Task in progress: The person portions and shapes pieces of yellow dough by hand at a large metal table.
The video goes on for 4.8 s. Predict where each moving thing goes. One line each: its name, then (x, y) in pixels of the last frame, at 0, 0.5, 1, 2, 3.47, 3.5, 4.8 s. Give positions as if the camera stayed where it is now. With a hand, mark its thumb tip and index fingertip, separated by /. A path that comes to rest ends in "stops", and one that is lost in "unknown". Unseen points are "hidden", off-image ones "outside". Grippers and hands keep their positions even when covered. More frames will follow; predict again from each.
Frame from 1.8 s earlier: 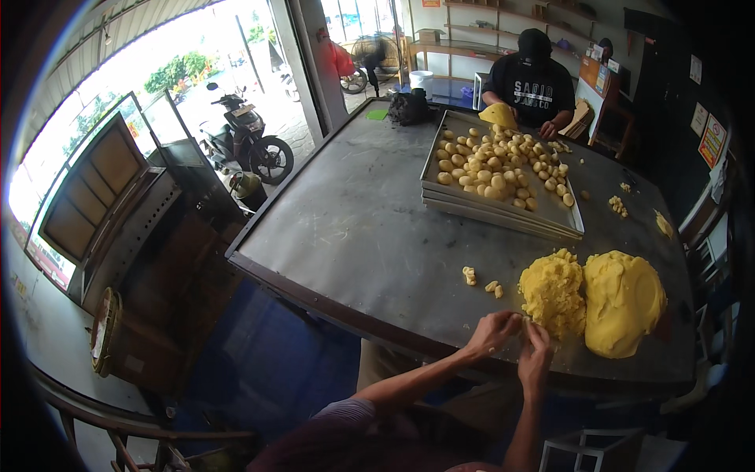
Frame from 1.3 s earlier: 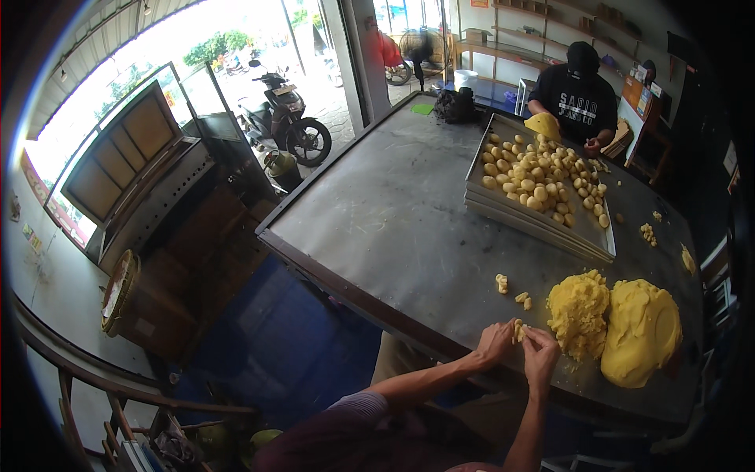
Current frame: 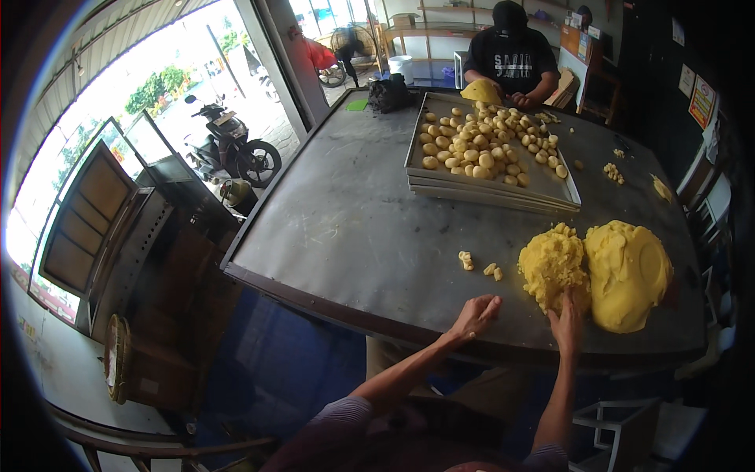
small yellow dough piece: (487, 309) (480, 307) (473, 305) hidden hidden hidden hidden
small yellow dough piece: (467, 264) (467, 264) (465, 264) (461, 264) hidden hidden (467, 308)
left hand: (500, 298)/(500, 307) (489, 303)/(490, 296) (486, 263)/(479, 261) (458, 269)/(461, 265) (497, 278)/(495, 264) (497, 276)/(495, 262) (466, 296)/(464, 290)
right hand: (551, 311)/(569, 286) (555, 322)/(562, 304) (555, 313)/(566, 295) (557, 310)/(573, 295) (566, 313)/(571, 302) (567, 314)/(572, 301) (561, 338)/(558, 324)

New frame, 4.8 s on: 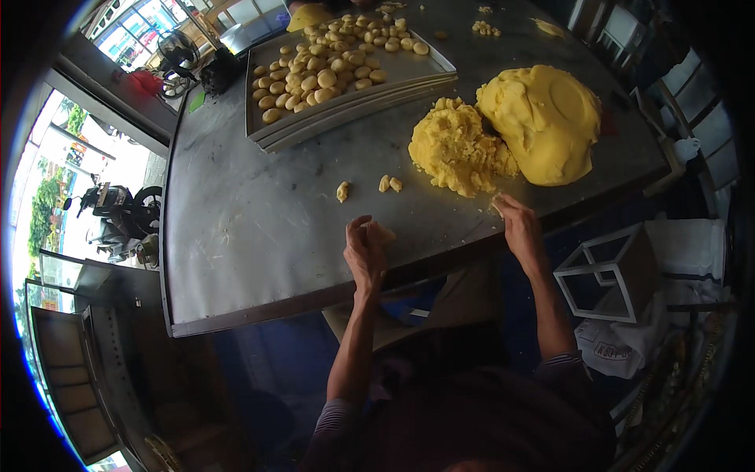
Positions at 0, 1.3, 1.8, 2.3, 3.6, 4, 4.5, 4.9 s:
small yellow dough piece: (385, 236) (401, 218) (408, 222) hidden (375, 234) (367, 225) hidden hidden
left hand: (376, 225)/(372, 219) (417, 224)/(408, 212) (419, 217)/(410, 214) (401, 203)/(407, 220) (363, 194)/(361, 197) (378, 225)/(375, 213) (376, 186)/(379, 170) (386, 236)/(374, 221)
right hand: (504, 216)/(493, 204) (410, 228)/(401, 211) (413, 229)/(412, 198) (476, 176)/(478, 161) (482, 201)/(480, 182) (481, 200)/(480, 182) (475, 197)/(474, 178) (478, 192)/(479, 175)

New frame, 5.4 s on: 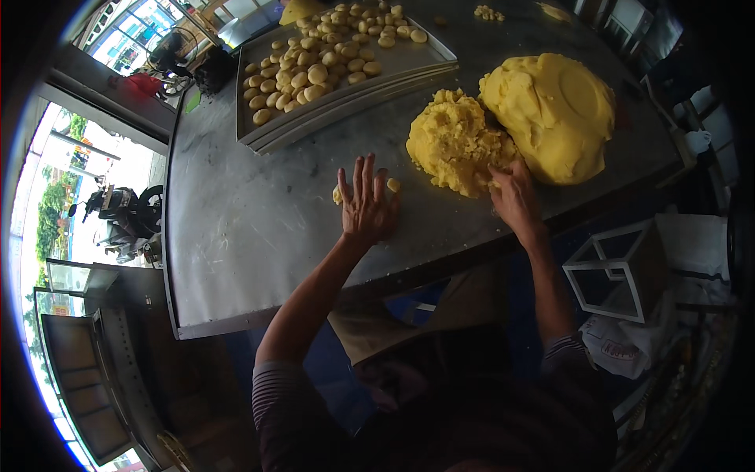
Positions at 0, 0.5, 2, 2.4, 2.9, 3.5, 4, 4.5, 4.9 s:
small yellow dough piece: hidden hidden (409, 226) (412, 235) (395, 233) (376, 232) (384, 233) (346, 118) hidden
small yellow dough piece: (394, 185) (394, 185) (394, 185) (394, 185) (394, 185) (394, 185) (394, 185) (394, 185) (377, 214)
left hand: (394, 194)/(384, 170) (381, 201)/(374, 194) (422, 235)/(411, 225) (428, 239)/(417, 227) (401, 214)/(406, 221) (384, 225)/(381, 221) (370, 183)/(363, 182) (365, 179)/(349, 153) (388, 217)/(385, 206)
right hand: (495, 189)/(492, 175) (504, 215)/(488, 200) (420, 237)/(411, 225) (418, 232)/(416, 208) (451, 185)/(447, 164) (483, 190)/(483, 176) (483, 191)/(481, 177) (481, 196)/(484, 176) (475, 197)/(480, 177)

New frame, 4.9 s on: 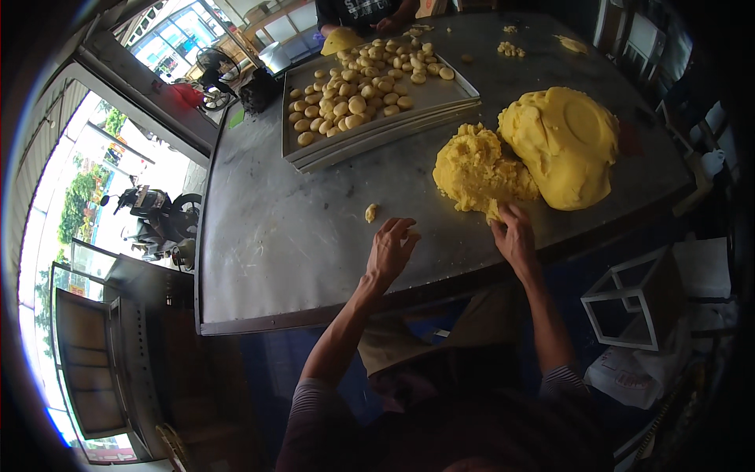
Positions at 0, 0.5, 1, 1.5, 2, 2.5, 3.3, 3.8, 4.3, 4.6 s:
small yellow dough piece: (405, 234) (407, 239) (408, 244) (410, 248) (458, 239) (442, 251) hidden hidden (409, 252) (409, 252)
left hand: (414, 237)/(412, 228) (420, 215)/(408, 202) (412, 217)/(405, 210) (403, 249)/(399, 239) (444, 232)/(450, 233) (452, 256)/(444, 243) (437, 234)/(440, 245) (422, 246)/(422, 239) (399, 231)/(398, 230) (405, 207)/(400, 209)
right hand: (494, 223)/(498, 204) (509, 220)/(508, 201) (512, 228)/(507, 212) (522, 223)/(518, 201) (476, 252)/(469, 232) (446, 256)/(440, 245) (482, 210)/(482, 185) (492, 235)/(490, 212) (498, 220)/(498, 207) (492, 225)/(497, 208)

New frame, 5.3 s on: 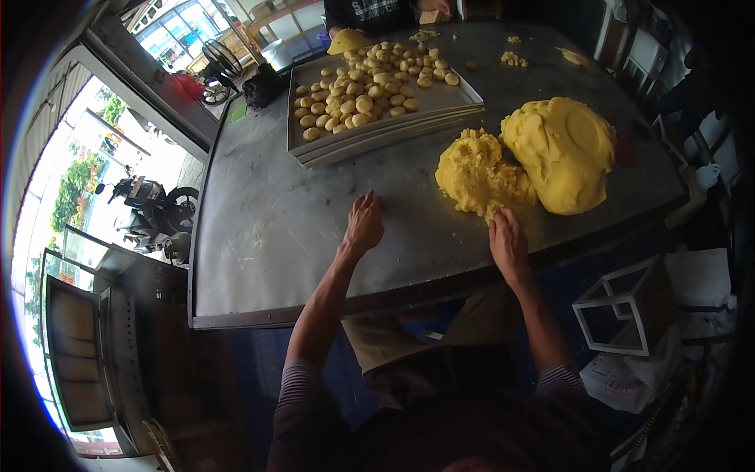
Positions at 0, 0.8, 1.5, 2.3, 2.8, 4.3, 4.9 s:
small yellow dough piece: hidden hidden hidden (401, 245) (401, 244) (416, 242) (436, 249)
left hand: (380, 209)/(380, 190) (423, 214)/(415, 201) (411, 218)/(401, 210) (395, 242)/(392, 233) (396, 238)/(394, 234) (409, 234)/(411, 235) (447, 251)/(443, 243)
right hand: (494, 222)/(498, 215) (504, 215)/(506, 202) (519, 240)/(511, 227) (532, 257)/(514, 250) (494, 239)/(477, 229) (520, 235)/(513, 220) (447, 257)/(440, 244)

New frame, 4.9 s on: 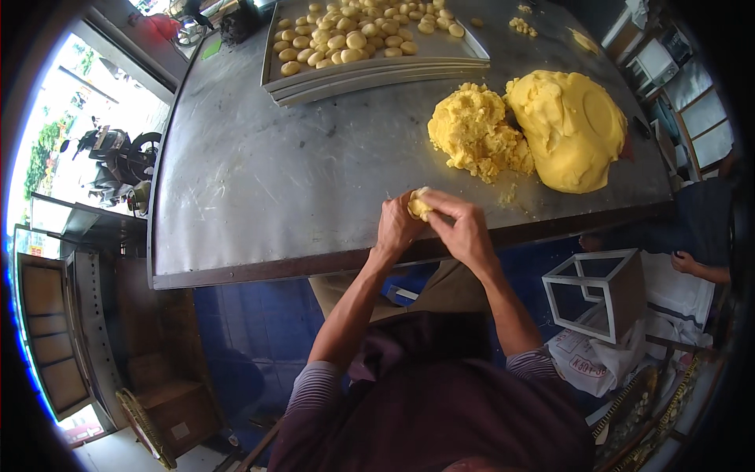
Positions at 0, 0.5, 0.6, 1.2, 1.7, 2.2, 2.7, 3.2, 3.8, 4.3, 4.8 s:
small yellow dough piece: (418, 205) (428, 215) (432, 218) (411, 208) (392, 199) (394, 201) (394, 93) hidden hidden hidden hidden
left hand: (429, 209)/(424, 199) (440, 223)/(434, 207) (444, 221)/(437, 207) (405, 188)/(410, 193) (392, 186)/(390, 183) (395, 152)/(388, 155) (392, 132)/(385, 115) (360, 205)/(358, 201) (365, 208)/(364, 205) (371, 214)/(368, 211) (375, 242)/(365, 236)
right hand: (431, 216)/(424, 201) (430, 211)/(428, 181) (431, 212)/(427, 180) (489, 163)/(499, 142) (493, 186)/(498, 171) (512, 185)/(513, 177) (502, 184)/(507, 168) (498, 181)/(505, 165) (511, 168)/(513, 166) (495, 44)/(494, 45) (490, 42)/(495, 37)

